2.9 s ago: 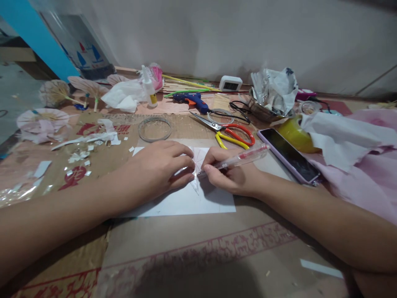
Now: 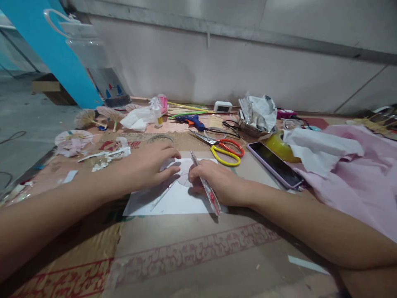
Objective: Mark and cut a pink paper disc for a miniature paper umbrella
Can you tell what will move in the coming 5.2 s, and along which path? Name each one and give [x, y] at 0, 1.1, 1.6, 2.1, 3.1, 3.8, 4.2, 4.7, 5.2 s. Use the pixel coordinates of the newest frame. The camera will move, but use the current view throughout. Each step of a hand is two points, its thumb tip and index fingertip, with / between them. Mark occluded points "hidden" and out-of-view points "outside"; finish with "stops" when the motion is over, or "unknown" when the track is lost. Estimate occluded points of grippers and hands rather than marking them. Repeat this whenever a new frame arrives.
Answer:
clear pen with red ink: [206, 185] [202, 184] [206, 183] [208, 172] [207, 174] [206, 176] [207, 176] [218, 176] [219, 177]
clear plastic triangle ruler: [166, 187] [164, 186] [166, 183] [167, 184] [175, 188] [188, 176] [188, 177] [190, 177] [191, 178]
pink paper disc: [185, 173] [186, 173] [189, 175] [190, 174] [192, 174] stops
left hand: [180, 168]/[178, 162] [156, 187]/[169, 176] [156, 189]/[164, 176] [156, 188]/[158, 179] [188, 162]/[190, 156] [188, 177]/[185, 165] [187, 178]/[187, 166] [190, 180]/[188, 167] [190, 180]/[191, 171]
right hand: [194, 187]/[193, 185] [197, 179]/[192, 184] [202, 180]/[194, 180] [198, 169]/[201, 162] [200, 168]/[200, 164] [202, 170]/[202, 166] [208, 172]/[202, 169] [199, 162]/[203, 166] [199, 162]/[203, 167]

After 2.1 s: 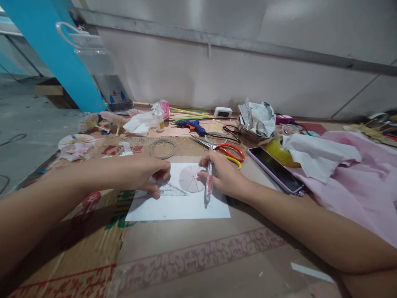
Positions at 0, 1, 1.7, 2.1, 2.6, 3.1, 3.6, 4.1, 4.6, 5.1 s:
clear pen with red ink: [209, 177] [208, 179] [208, 180] [208, 181] [219, 181] stops
clear plastic triangle ruler: [168, 189] [177, 192] [189, 181] [189, 182] [192, 182] [192, 183] stops
left hand: [157, 193]/[160, 184] [190, 166]/[191, 161] [190, 182]/[187, 170] [189, 183]/[188, 170] [192, 185]/[190, 172] [192, 185]/[193, 175] stops
right hand: [199, 174]/[203, 167] [201, 173]/[202, 169] [203, 175]/[203, 171] [209, 177]/[204, 174] [200, 167]/[204, 171] stops

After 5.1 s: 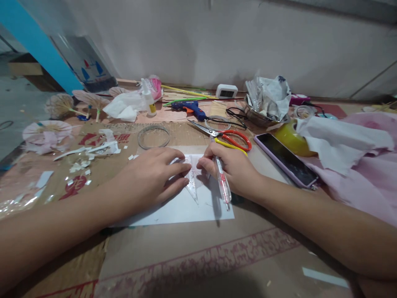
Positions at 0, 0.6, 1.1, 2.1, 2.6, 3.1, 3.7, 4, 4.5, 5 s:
clear pen with red ink: [221, 177] [222, 177] [222, 178] [241, 176] [234, 167] [233, 167] [232, 167] [233, 168] [240, 168] [234, 168]
left hand: [186, 181]/[189, 172] [187, 181]/[190, 171] [187, 181]/[190, 174] [189, 182]/[190, 180] stops
right hand: [200, 160]/[206, 165] [199, 160]/[205, 165] [199, 161]/[205, 165] [202, 156]/[196, 156] [201, 167]/[208, 169] [201, 167]/[208, 170] [201, 168]/[208, 171] [201, 168]/[208, 173] [201, 166]/[209, 170] [197, 168]/[209, 173]

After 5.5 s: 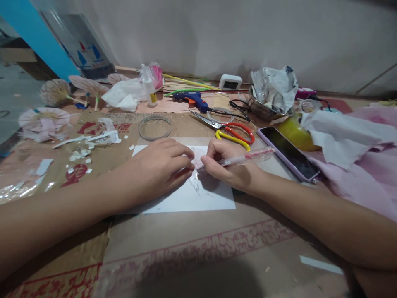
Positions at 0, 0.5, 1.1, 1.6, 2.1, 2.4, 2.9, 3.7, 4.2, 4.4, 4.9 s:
clear pen with red ink: [237, 160] [238, 158] [237, 164] [237, 162] [237, 160] [236, 158] [235, 158] [242, 157] [234, 151] [230, 150] [230, 150]
right hand: [199, 160]/[211, 165] [199, 158]/[210, 162] [199, 162]/[211, 167] [200, 163]/[211, 167] [199, 164]/[213, 168] [198, 164]/[212, 168] [198, 166]/[213, 169] [200, 159]/[208, 161] [203, 151]/[209, 155] stops

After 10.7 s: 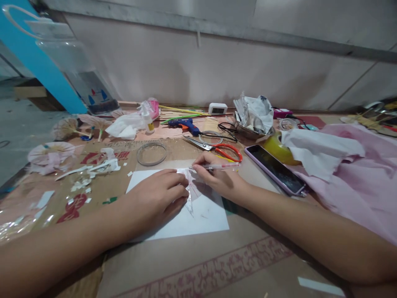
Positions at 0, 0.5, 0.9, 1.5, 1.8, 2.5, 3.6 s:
clear pen with red ink: [215, 167] [213, 168] [216, 168] [220, 174] [211, 194] [207, 197] [219, 192]
clear plastic triangle ruler: [189, 200] [189, 200] [152, 223] [152, 215] [152, 211] [149, 201] hidden
pink paper disc: [193, 187] [193, 187] [193, 187] [193, 187] [184, 189] stops
left hand: [185, 196]/[188, 199] [187, 196]/[187, 199] [180, 189]/[166, 190] [184, 189]/[174, 192] [170, 203]/[175, 191] [140, 197]/[159, 190] unknown
right hand: [193, 167]/[194, 169] [192, 169]/[193, 170] [194, 167]/[194, 168] [193, 165]/[188, 165] [184, 202]/[185, 180] [189, 196]/[186, 191] [200, 197]/[201, 186]

